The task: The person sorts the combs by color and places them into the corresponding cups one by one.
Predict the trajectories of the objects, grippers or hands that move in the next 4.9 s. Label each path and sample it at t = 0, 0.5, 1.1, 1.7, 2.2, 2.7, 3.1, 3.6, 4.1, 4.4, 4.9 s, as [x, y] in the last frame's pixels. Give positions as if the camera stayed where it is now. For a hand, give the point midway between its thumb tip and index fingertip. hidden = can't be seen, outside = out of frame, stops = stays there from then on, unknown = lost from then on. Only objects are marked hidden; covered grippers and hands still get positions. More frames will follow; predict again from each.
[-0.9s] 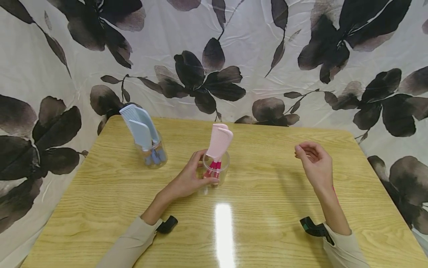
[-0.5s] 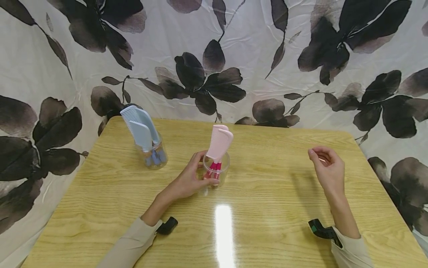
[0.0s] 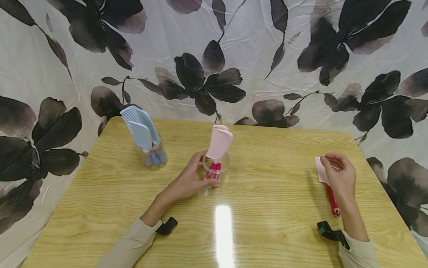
light pink comb with magenta handle: [328, 185] [328, 185] [328, 183] [327, 183] [327, 179] [323, 175] [320, 171] [315, 160] [308, 151] [304, 147] [294, 140]
right hand: [314, 156] [320, 163] [319, 169] [318, 168] [319, 161] [320, 159] [317, 157] [314, 153] [310, 144] [306, 139] [299, 131]

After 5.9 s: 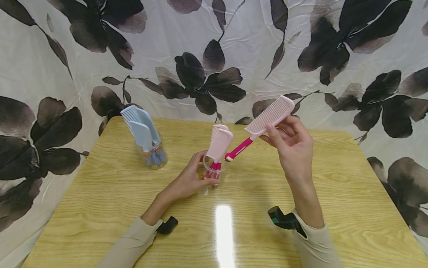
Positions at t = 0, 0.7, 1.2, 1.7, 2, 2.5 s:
light pink comb with magenta handle: [258, 130] [230, 141] [225, 147] [224, 151] [221, 154] [220, 160]
right hand: [263, 122] [230, 131] [222, 139] [221, 143] [220, 147] [218, 157]

